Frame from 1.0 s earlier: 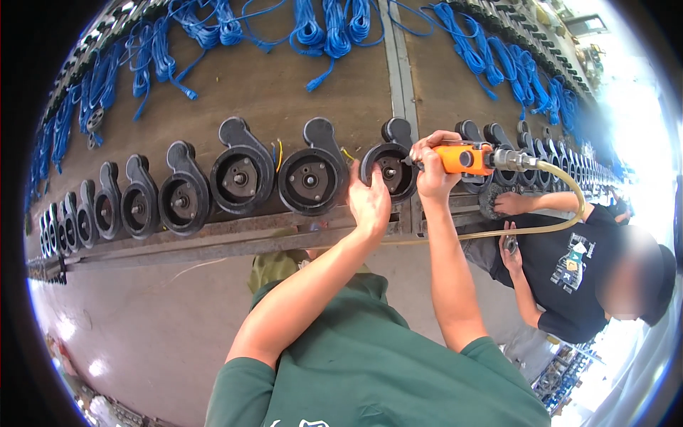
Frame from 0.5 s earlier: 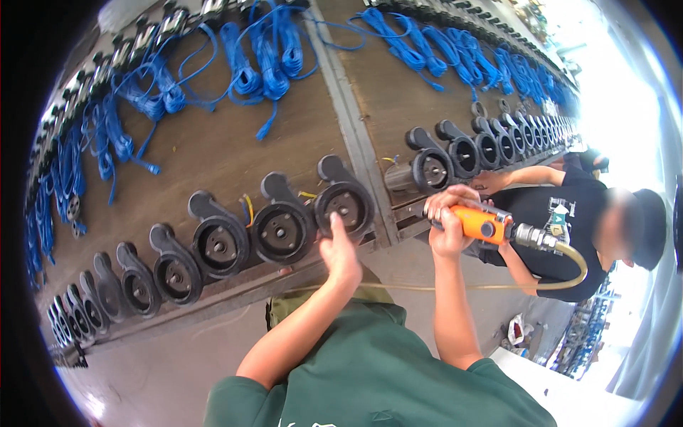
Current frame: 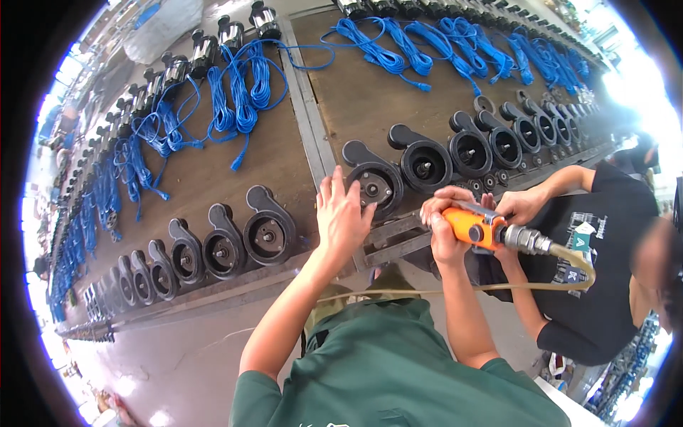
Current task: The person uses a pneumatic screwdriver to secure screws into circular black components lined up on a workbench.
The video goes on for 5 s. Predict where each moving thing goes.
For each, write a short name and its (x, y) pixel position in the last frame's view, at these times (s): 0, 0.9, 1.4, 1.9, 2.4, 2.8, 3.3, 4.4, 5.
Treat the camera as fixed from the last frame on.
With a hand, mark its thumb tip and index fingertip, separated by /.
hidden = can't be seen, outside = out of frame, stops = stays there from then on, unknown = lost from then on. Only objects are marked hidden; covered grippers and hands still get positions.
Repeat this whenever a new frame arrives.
orange pneumatic screwdriver: (474, 227) (430, 153) (424, 136) (418, 124) (414, 128) (411, 132) (433, 149) (437, 173) (419, 166)
left hand: (370, 207)/(356, 183) (374, 204)/(362, 194) (378, 203)/(365, 191) (378, 197)/(364, 185) (379, 198)/(365, 187) (376, 201)/(363, 191) (376, 201)/(362, 193) (371, 200)/(343, 172) (370, 201)/(356, 195)
right hand: (433, 212)/(441, 192) (392, 162)/(392, 147) (385, 145)/(387, 129) (383, 135)/(382, 123) (379, 139)/(380, 128) (374, 146)/(380, 134) (394, 159)/(392, 143) (398, 181)/(399, 166) unknown

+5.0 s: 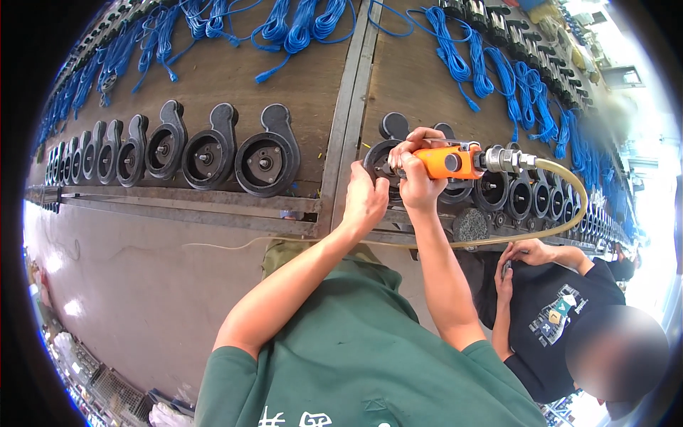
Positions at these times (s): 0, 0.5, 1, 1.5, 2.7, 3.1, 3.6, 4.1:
orange pneumatic screwdriver: (455, 171) (444, 157) (435, 154) (474, 183) (461, 197) (480, 166) (474, 158) (463, 148)
left hand: (380, 179)/(366, 166) (381, 181)/(368, 167) (382, 179)/(366, 167) (382, 180)/(366, 166) (382, 181)/(365, 168) (395, 184)/(362, 156) stops

